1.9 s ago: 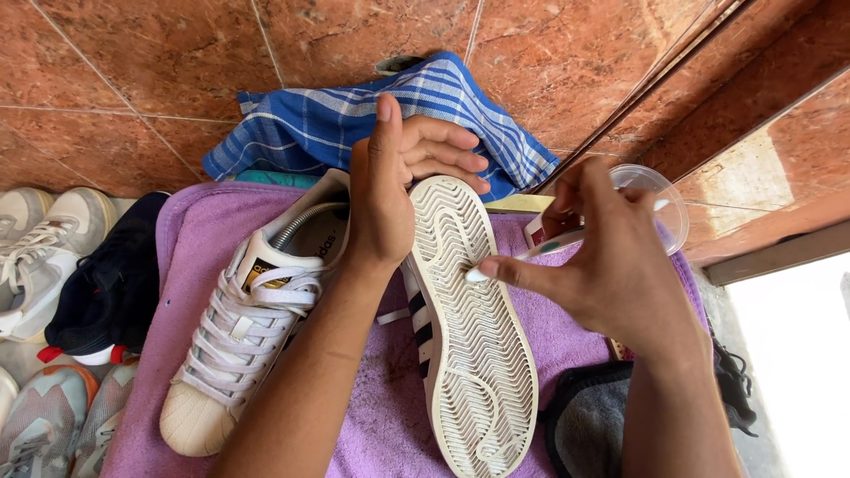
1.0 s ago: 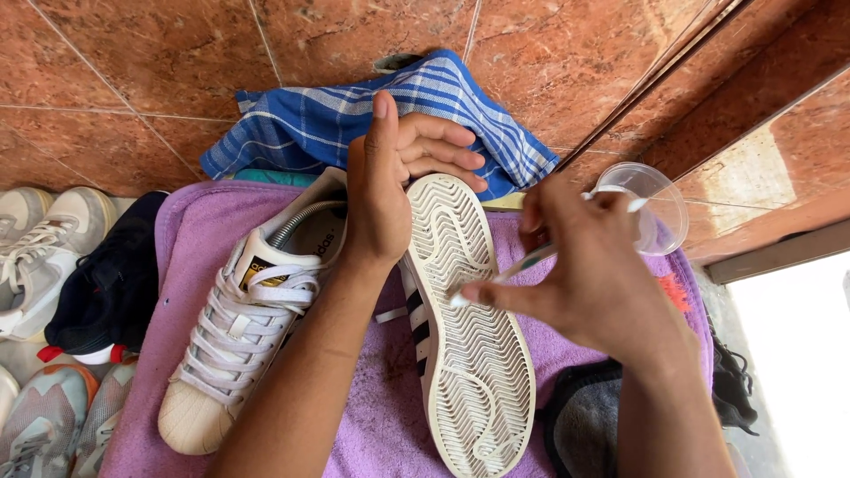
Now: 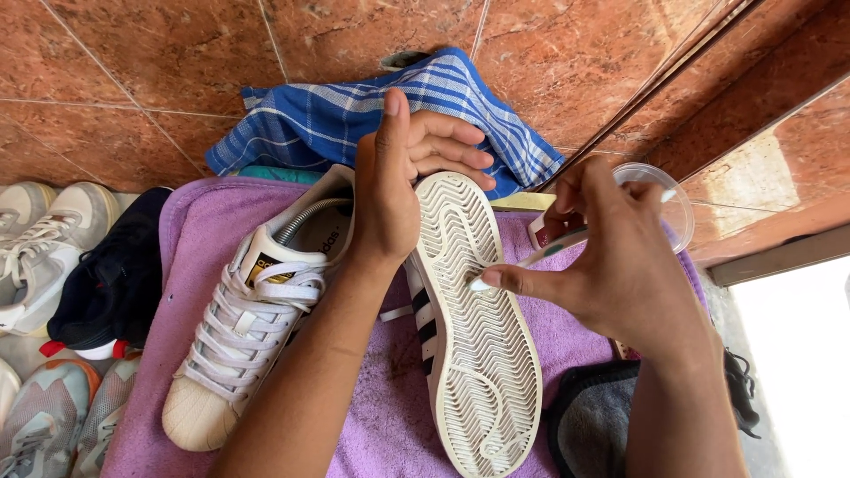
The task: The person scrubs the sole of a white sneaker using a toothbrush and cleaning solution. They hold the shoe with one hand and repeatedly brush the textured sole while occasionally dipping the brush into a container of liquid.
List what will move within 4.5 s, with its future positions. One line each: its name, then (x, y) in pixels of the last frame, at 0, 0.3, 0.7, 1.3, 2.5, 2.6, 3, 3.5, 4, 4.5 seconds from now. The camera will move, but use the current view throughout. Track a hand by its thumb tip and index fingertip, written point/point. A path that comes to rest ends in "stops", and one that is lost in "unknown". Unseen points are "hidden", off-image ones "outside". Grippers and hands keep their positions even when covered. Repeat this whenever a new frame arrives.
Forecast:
white and green toothbrush: (568, 240) (540, 259) (537, 261) (565, 251) (582, 264) (583, 264) (580, 275) (585, 288) (581, 289) (553, 296)
right hand: (483, 291)/(565, 220) (463, 314)/(518, 243) (454, 317)/(513, 254) (480, 306)/(548, 230) (496, 315)/(561, 256) (496, 314)/(563, 254) (496, 325)/(561, 275) (506, 335)/(570, 287) (500, 344)/(563, 288) (476, 363)/(537, 283)

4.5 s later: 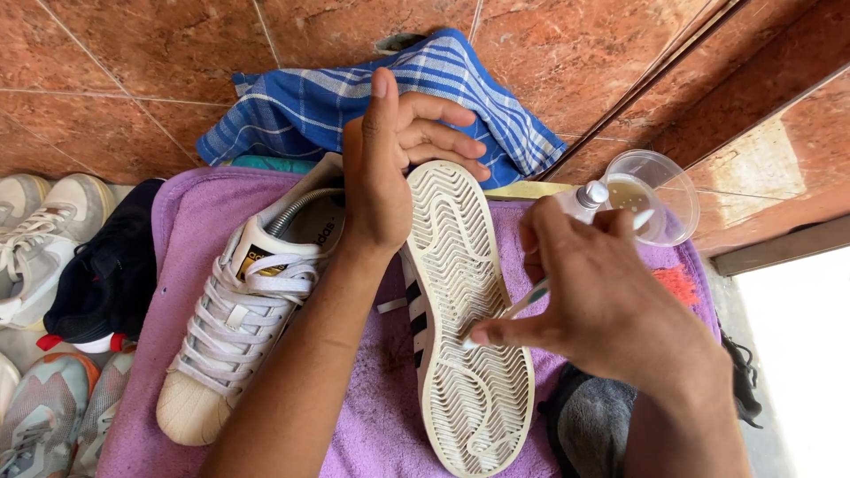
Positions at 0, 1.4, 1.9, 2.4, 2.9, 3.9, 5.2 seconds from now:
white and green toothbrush: (549, 284) (537, 307) (556, 290) (542, 290) (559, 291) (582, 335) (574, 346)
right hand: (471, 352)/(533, 271) (451, 372)/(515, 291) (469, 352)/(539, 274) (450, 350)/(520, 280) (470, 352)/(541, 272) (500, 371)/(579, 320) (476, 390)/(556, 344)

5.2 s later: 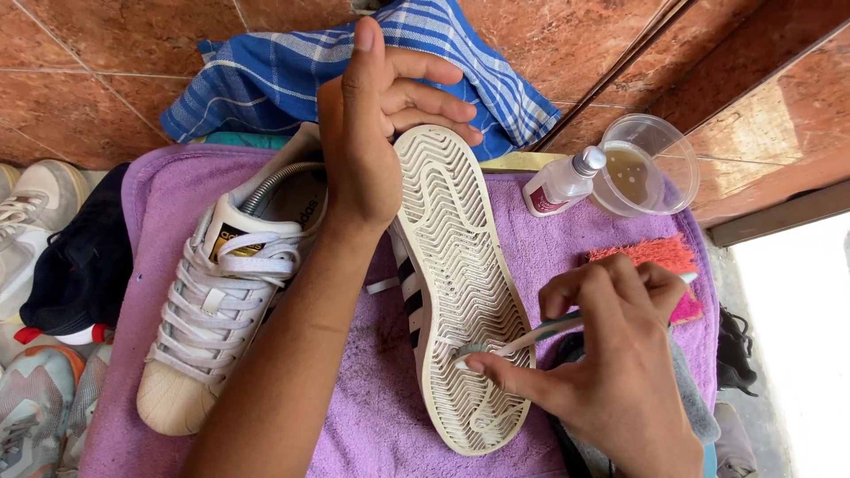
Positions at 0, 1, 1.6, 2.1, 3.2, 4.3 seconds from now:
white and green toothbrush: (571, 321) (594, 328) (576, 339) (606, 308) (575, 308) (567, 264)
right hand: (470, 369)/(552, 320) (513, 388)/(573, 320) (497, 398)/(562, 341) (514, 343)/(600, 302) (499, 336)/(559, 310) (545, 259)/(548, 247)

